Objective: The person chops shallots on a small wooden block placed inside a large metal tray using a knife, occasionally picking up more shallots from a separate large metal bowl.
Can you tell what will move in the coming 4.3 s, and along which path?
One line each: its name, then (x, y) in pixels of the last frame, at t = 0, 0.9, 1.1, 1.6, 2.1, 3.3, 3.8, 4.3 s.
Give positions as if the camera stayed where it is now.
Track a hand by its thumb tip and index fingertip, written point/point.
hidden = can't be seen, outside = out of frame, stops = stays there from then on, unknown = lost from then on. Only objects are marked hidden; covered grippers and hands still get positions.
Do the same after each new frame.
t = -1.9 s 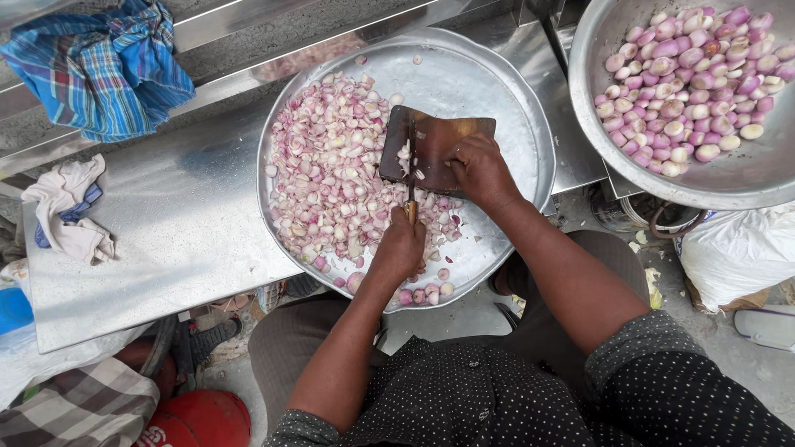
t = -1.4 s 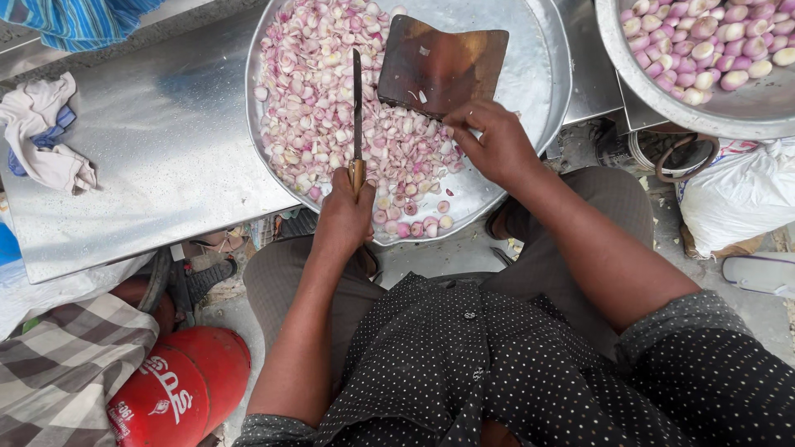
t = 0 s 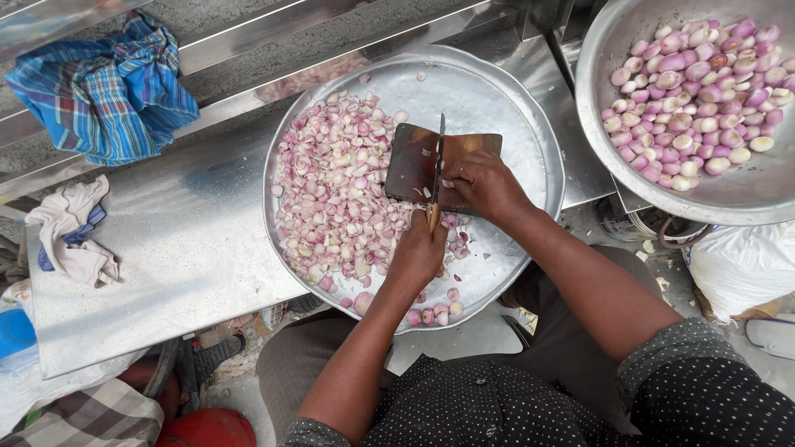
wooden-handled knife: (436, 184) (444, 197) (443, 194) (433, 194) (413, 197) (375, 233) (427, 205) (438, 191)
small peeled shallot: (446, 183) (446, 183) (445, 181) (430, 179) (406, 176) hidden hidden hidden
left hand: (443, 223)/(431, 228) (451, 240)/(436, 241) (450, 240)/(438, 240) (440, 235)/(426, 237) (424, 239)/(411, 241) (388, 278)/(375, 274) (433, 243)/(421, 247) (443, 236)/(429, 240)
right hand: (451, 184)/(448, 176) (454, 183)/(451, 182) (453, 183)/(451, 182) (454, 183)/(450, 182) (454, 183)/(451, 180) (466, 235)/(454, 218) (446, 179)/(448, 169) (451, 177)/(451, 172)

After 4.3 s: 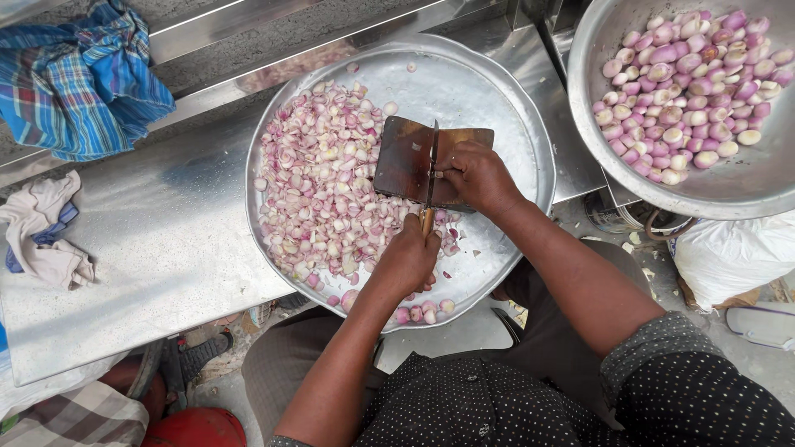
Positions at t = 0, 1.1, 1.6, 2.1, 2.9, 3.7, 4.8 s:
wooden-handled knife: (430, 189) (433, 196) (420, 192) (432, 193) (400, 220) (339, 246) (428, 192)
small peeled shallot: hidden hidden hidden hidden hidden (427, 297) (444, 171)
left hand: (435, 234)/(421, 239) (443, 242)/(430, 240) (428, 235)/(415, 237) (440, 235)/(427, 231) (410, 260)/(395, 259) (355, 289)/(346, 286) (437, 231)/(425, 236)
right hand: (443, 174)/(443, 169) (444, 179)/(442, 174) (444, 178)/(440, 175) (443, 178)/(439, 175) (449, 155)/(433, 141) (436, 297)/(419, 298) (452, 173)/(451, 165)

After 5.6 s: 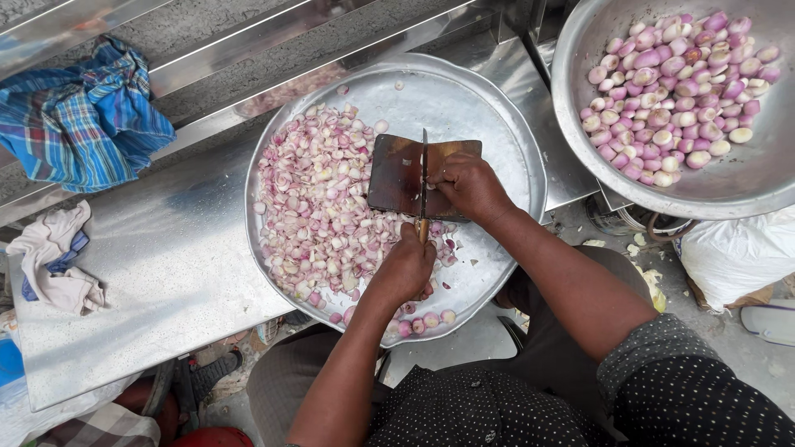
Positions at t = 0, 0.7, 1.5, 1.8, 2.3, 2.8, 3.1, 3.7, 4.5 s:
wooden-handled knife: (424, 199) (424, 201) (413, 202) (422, 202) (424, 205) (424, 209) (426, 212) (429, 218) (376, 239)
small peeled shallot: (431, 184) (426, 182) (415, 182) (414, 180) (412, 177) (412, 179) (412, 180) (384, 187) hidden
left hand: (433, 244)/(418, 243) (433, 247)/(419, 244) (422, 245)/(409, 245) (425, 243)/(411, 242) (436, 246)/(420, 245) (438, 247)/(425, 244) (439, 245)/(429, 245) (434, 247)/(419, 245) (385, 277)/(368, 278)
right hand: (436, 186)/(432, 182) (436, 185)/(432, 179) (441, 186)/(430, 184) (438, 183)/(431, 182) (438, 181)/(433, 181) (435, 183)/(430, 182) (435, 182)/(430, 181) (443, 175)/(421, 144) (447, 188)/(438, 164)

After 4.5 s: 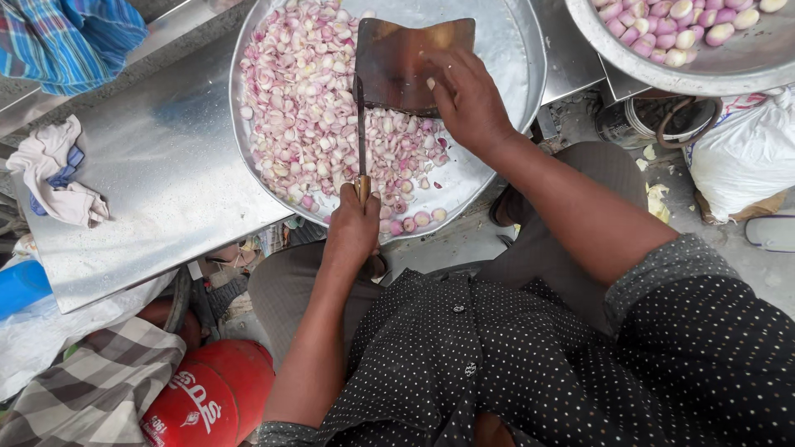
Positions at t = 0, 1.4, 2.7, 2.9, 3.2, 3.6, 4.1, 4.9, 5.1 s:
wooden-handled knife: (363, 151) (406, 110) (417, 111) (417, 110) (419, 117) (408, 106) (419, 113) (342, 139) (366, 148)
left hand: (374, 194)/(357, 195) (419, 149)/(409, 157) (425, 156)/(411, 155) (429, 163)/(416, 161) (432, 158)/(422, 157) (416, 154)/(401, 155) (431, 161)/(415, 158) (369, 188)/(353, 188) (380, 195)/(362, 193)
right hand: (441, 88)/(429, 56) (422, 83)/(421, 76) (423, 85)/(419, 80) (424, 80)/(419, 76) (422, 83)/(418, 77) (426, 85)/(420, 81) (432, 82)/(426, 82) (423, 84)/(426, 74) (423, 74)/(423, 66)

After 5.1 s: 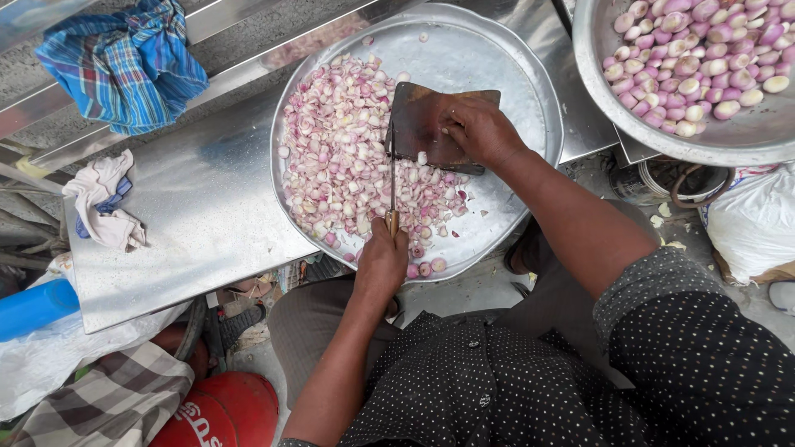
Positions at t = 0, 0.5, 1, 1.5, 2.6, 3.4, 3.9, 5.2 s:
wooden-handled knife: (393, 190) (355, 213) (359, 217) (372, 219) (443, 165) (440, 165) (435, 170) (414, 175)
small peeled shallot: hidden hidden (437, 248) (446, 138) (446, 143) (447, 143) (432, 147) (403, 154)
left hand: (402, 233)/(386, 230) (370, 254)/(358, 255) (375, 257)/(364, 260) (394, 259)/(381, 257) (450, 209)/(435, 208) (451, 212)/(442, 210) (445, 209)/(437, 207) (429, 215)/(419, 217)
right hand: (448, 129)/(448, 122) (438, 230)/(435, 223) (440, 255)/(439, 244) (446, 143)/(446, 135) (451, 141)/(446, 136) (455, 140)/(452, 136) stops

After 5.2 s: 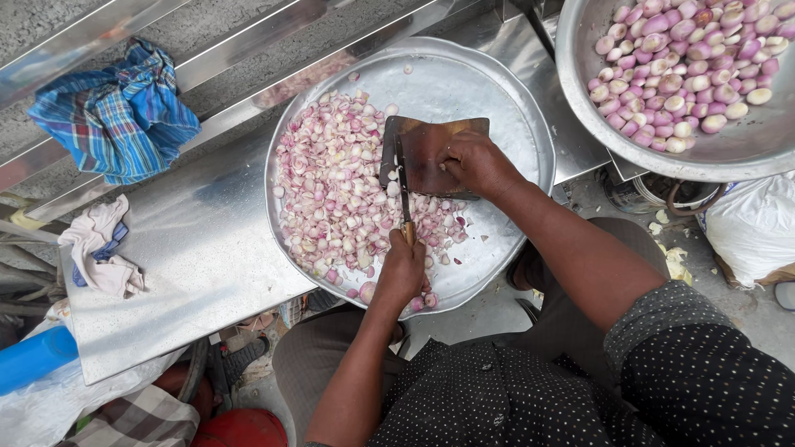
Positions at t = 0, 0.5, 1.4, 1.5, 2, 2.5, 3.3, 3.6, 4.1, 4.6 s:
wooden-handled knife: (405, 204) (381, 241) (311, 259) (315, 259) (365, 236) (419, 189) (424, 198) (426, 195) (429, 200) (435, 202)
large peeled shallot: (369, 292) (365, 290) (358, 286) (360, 287) (433, 160) (429, 165) (433, 171) stops
left hand: (422, 242)/(412, 244) (391, 275)/(377, 278) (333, 300)/(324, 298) (336, 300)/(327, 297) (378, 276)/(369, 274) (429, 222)/(419, 228) (426, 245)/(411, 238) (433, 233)/(415, 229) (440, 231)/(426, 228) (446, 239)/(434, 235)
right hand: (446, 168)/(442, 163) (439, 167)/(436, 158) (365, 294)/(355, 279) (360, 294)/(352, 281) (437, 179)/(430, 161) (432, 184)/(432, 161) (440, 175)/(432, 169) stops

